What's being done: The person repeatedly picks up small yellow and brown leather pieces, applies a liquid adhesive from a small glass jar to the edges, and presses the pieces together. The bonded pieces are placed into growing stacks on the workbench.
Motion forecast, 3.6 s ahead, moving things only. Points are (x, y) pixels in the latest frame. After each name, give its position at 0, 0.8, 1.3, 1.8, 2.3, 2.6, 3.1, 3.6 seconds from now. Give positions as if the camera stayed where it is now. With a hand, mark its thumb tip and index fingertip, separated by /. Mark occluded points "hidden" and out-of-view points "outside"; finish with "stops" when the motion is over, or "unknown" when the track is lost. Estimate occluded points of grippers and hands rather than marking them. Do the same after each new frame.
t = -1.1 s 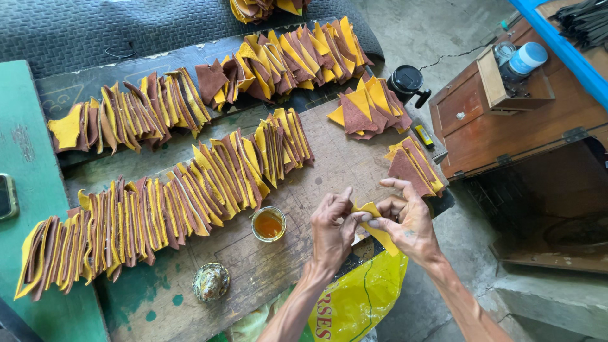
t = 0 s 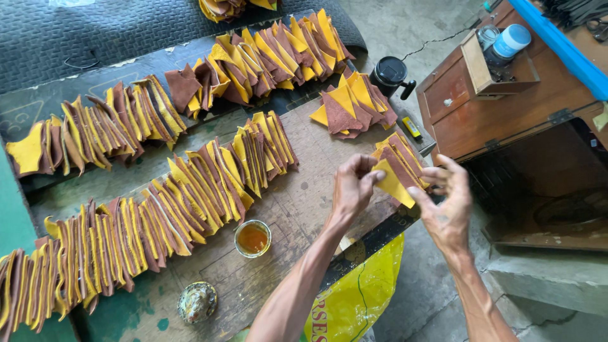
yellow triangular leather piece: (392, 182) (391, 164) (381, 173) stops
brown triangular leather piece: (337, 116) (337, 116) (337, 116) (335, 119) (329, 155) (264, 261) (189, 309) (192, 309)
left hand: (381, 174)/(376, 168) (386, 164)/(372, 144) (362, 204)/(356, 193) (340, 219)/(337, 211) (332, 247)/(324, 232) (274, 301)/(254, 264) (183, 338)/(165, 311) (182, 338)/(167, 310)
right hand: (408, 193)/(435, 160) (412, 189)/(421, 162) (379, 150)/(383, 120) (359, 129)/(343, 109) (354, 182)/(359, 175) (307, 295)/(307, 299) (269, 262)/(233, 257) (268, 259)/(229, 255)

